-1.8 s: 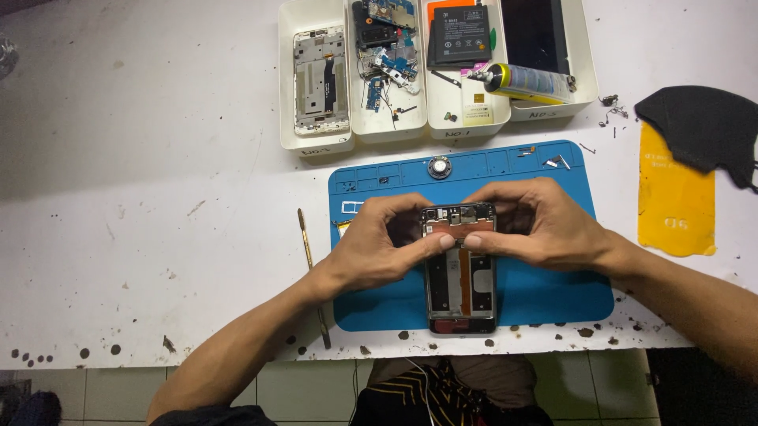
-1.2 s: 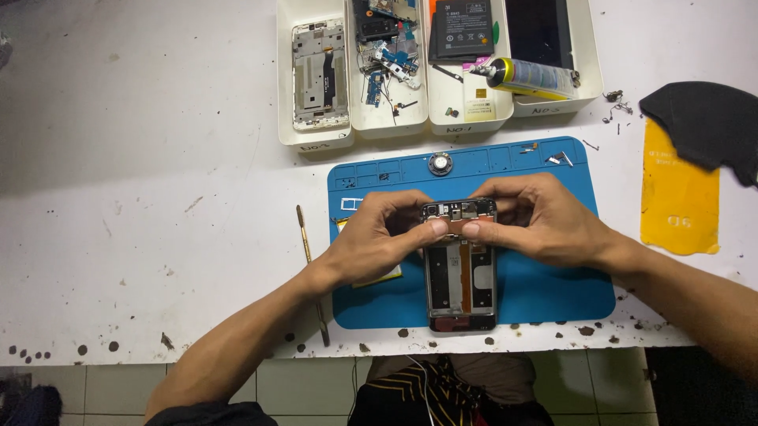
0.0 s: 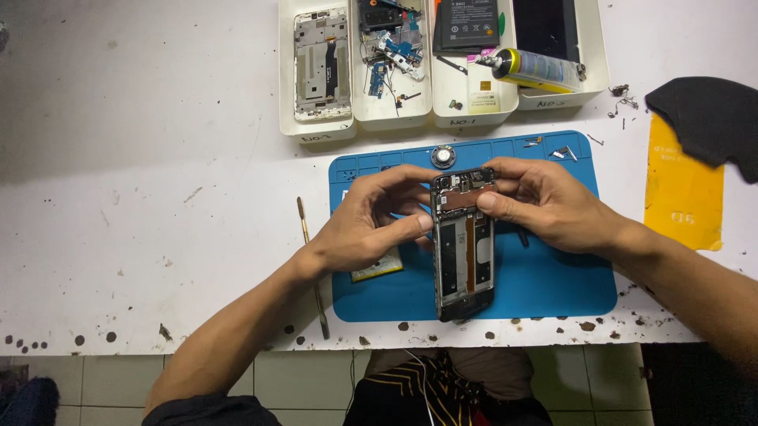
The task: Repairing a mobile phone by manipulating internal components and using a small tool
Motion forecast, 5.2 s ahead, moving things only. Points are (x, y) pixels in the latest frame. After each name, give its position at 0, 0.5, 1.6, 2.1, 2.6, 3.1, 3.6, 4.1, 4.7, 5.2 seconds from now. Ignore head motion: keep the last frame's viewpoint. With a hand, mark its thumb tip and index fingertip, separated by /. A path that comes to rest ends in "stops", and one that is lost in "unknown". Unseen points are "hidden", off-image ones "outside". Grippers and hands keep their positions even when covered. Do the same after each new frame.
opened smartphone: (464, 245) (461, 237) (458, 230) (523, 143) (512, 163) (441, 253) (467, 220) (468, 214) (457, 219) (455, 219)
left hand: (431, 221)/(451, 175) (430, 211)/(441, 175) (432, 196)/(425, 180) (320, 114)/(329, 107) (326, 128)/(339, 141) (398, 209)/(417, 170) (398, 225)/(423, 208) (409, 218)/(430, 207) (410, 228)/(426, 213) (423, 196)/(413, 152)
right hand: (478, 198)/(454, 182) (488, 215)/(475, 159) (470, 241)/(510, 244) (540, 158)/(547, 163) (516, 196)/(511, 178) (471, 299)/(440, 260) (492, 240)/(471, 219) (493, 223)/(493, 210) (484, 233)/(483, 219) (466, 269)/(465, 221)

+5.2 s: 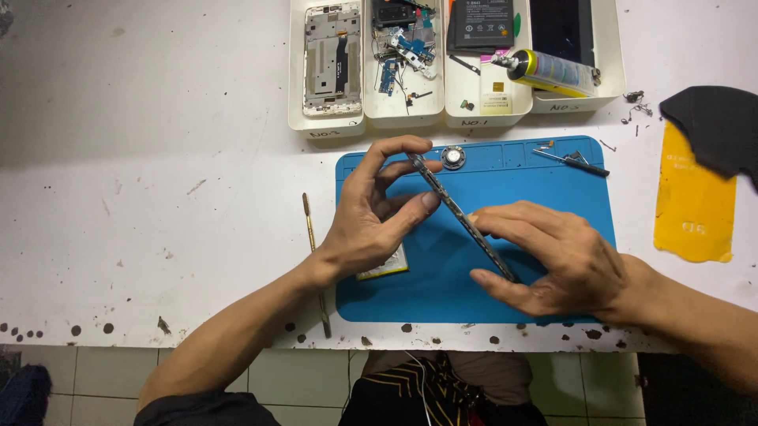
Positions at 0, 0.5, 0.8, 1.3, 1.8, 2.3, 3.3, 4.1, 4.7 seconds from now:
opened smartphone: (467, 221) (451, 257) (431, 287) (432, 287) (444, 285) (441, 282) (494, 231) (490, 239) (492, 239)
SIM card tray: (359, 198) (359, 198) (359, 198) (358, 200) (362, 200) (373, 202) (527, 146) (515, 147) (513, 151)
left hand: (435, 197)/(427, 152) (404, 242)/(412, 239) (381, 290)/(384, 293) (381, 297)/(383, 305) (378, 285)/(391, 301) (373, 284)/(394, 293) (420, 233)/(438, 223) (417, 234)/(431, 234) (416, 235)/(433, 231)
right hand: (475, 272)/(477, 224) (504, 211)/(485, 188) (418, 203)/(406, 196) (369, 182)/(358, 198) (368, 181)/(360, 184) (373, 185)/(373, 177) (535, 155)/(535, 126) (525, 153)/(529, 126) (522, 152)/(517, 135)

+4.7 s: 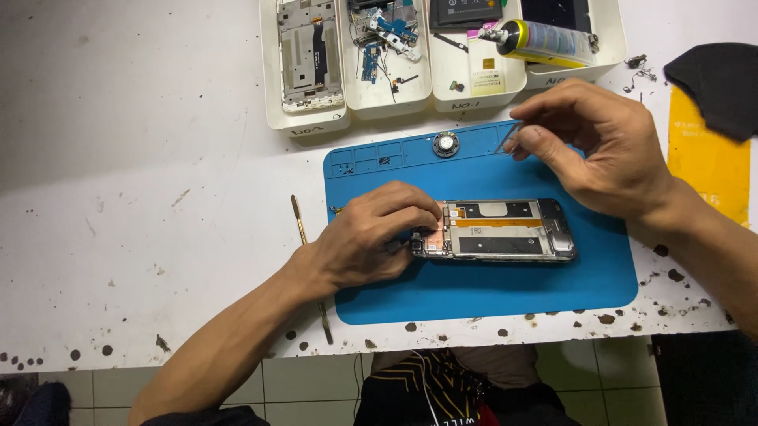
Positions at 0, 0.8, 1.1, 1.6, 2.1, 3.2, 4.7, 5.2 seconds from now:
opened smartphone: (494, 231) (497, 224) (495, 216) (498, 211) (501, 206) (489, 213) (505, 216) (507, 215)
SIM card tray: (510, 137) (514, 152) (503, 149) (506, 146) (518, 148) (492, 209) (535, 147) (532, 143)
left hand: (414, 232)/(431, 227) (413, 231)/(447, 221) (426, 227)/(443, 216) (424, 232)/(444, 208) (432, 228)/(447, 202) (433, 230)/(451, 208) stops
right hand: (520, 136)/(513, 118) (522, 136)/(515, 128) (513, 153)/(501, 128) (516, 151)/(505, 125) (531, 149)/(539, 125) (507, 211)/(519, 212) (547, 154)/(545, 128) (547, 145)/(536, 125)

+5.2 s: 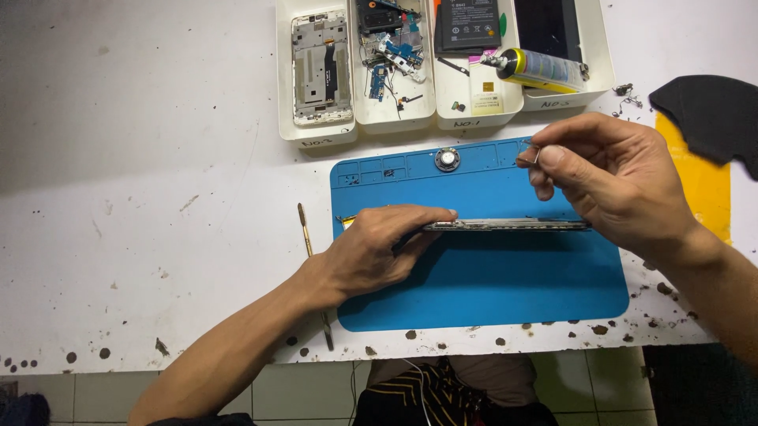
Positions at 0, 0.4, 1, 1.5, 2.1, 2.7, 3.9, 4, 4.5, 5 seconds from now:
opened smartphone: (506, 225) (505, 226) (501, 236) (504, 231) (503, 229) (503, 229) (480, 229) (480, 230) (477, 230) (465, 227)
SIM card tray: (529, 157) (519, 146) (504, 175) (490, 190) (485, 198) (462, 244) (445, 235) stops
left hand: (434, 240)/(452, 218) (431, 239)/(452, 220) (419, 231)/(451, 227) (419, 232)/(450, 222) (418, 237)/(451, 225) (431, 240)/(453, 224) stops
right hand: (544, 159)/(533, 141) (550, 157)/(523, 128) (517, 189)/(518, 152) (517, 195)/(513, 166) (508, 210)/(516, 167) (478, 244)/(496, 211) (464, 245)/(480, 221) (463, 246)/(479, 225) (462, 250)/(475, 230) (460, 258)/(459, 243)

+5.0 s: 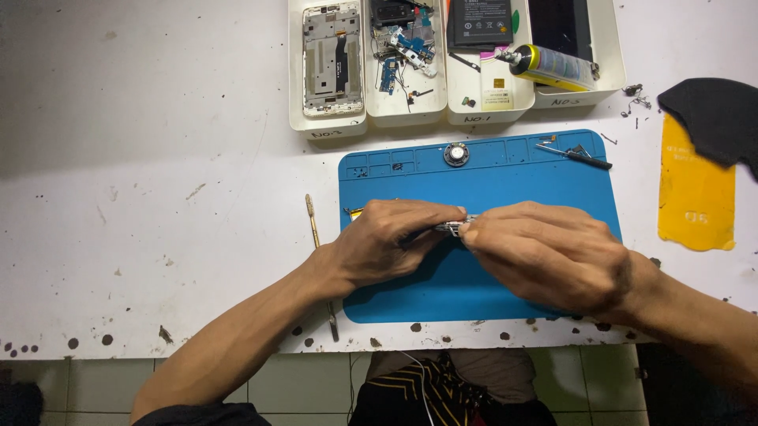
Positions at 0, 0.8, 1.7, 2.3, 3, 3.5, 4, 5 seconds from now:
opened smartphone: (474, 221) (465, 223) (461, 221) (461, 223) (485, 222) (502, 224) (462, 221) (450, 227)
SIM card tray: (456, 230) (451, 230) (453, 226) (454, 228) (476, 224) (463, 232) (454, 226) (446, 227)
right hand: (471, 250)/(472, 234) (465, 241)/(464, 232) (465, 237)/(465, 228) (469, 240)/(467, 231) (492, 225)/(491, 213) (477, 236)/(480, 217) (467, 235)/(470, 219) (472, 235)/(459, 223)

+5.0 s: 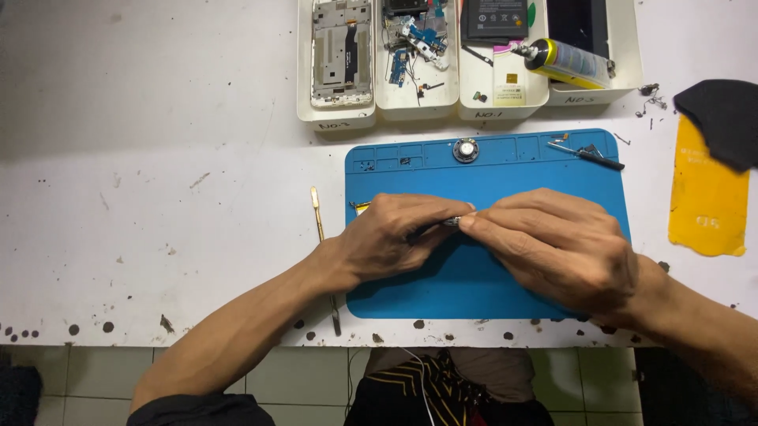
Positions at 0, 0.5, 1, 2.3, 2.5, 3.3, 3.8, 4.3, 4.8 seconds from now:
opened smartphone: (456, 221) (461, 218) (459, 219) (490, 225) (500, 225) (497, 227) (496, 226) (503, 222) (509, 221)
SIM card tray: (455, 221) (465, 224) (457, 220) (486, 240) (478, 237) (472, 242) (465, 241) (463, 241) (459, 241)
left hand: (451, 224)/(472, 210) (451, 225)/(472, 211) (450, 224)/(471, 211) (455, 237)/(473, 220) (458, 243)/(475, 223) (468, 246)/(480, 232) (469, 245)/(478, 231) (466, 244)/(478, 229) (464, 242)/(478, 230)
right hand: (481, 230)/(468, 218) (468, 228)/(477, 214) (474, 225)/(470, 220) (498, 235)/(488, 220) (497, 238)/(493, 233) (492, 257)/(489, 241) (484, 256)/(480, 246) (491, 268)/(472, 252) (479, 267)/(469, 253)

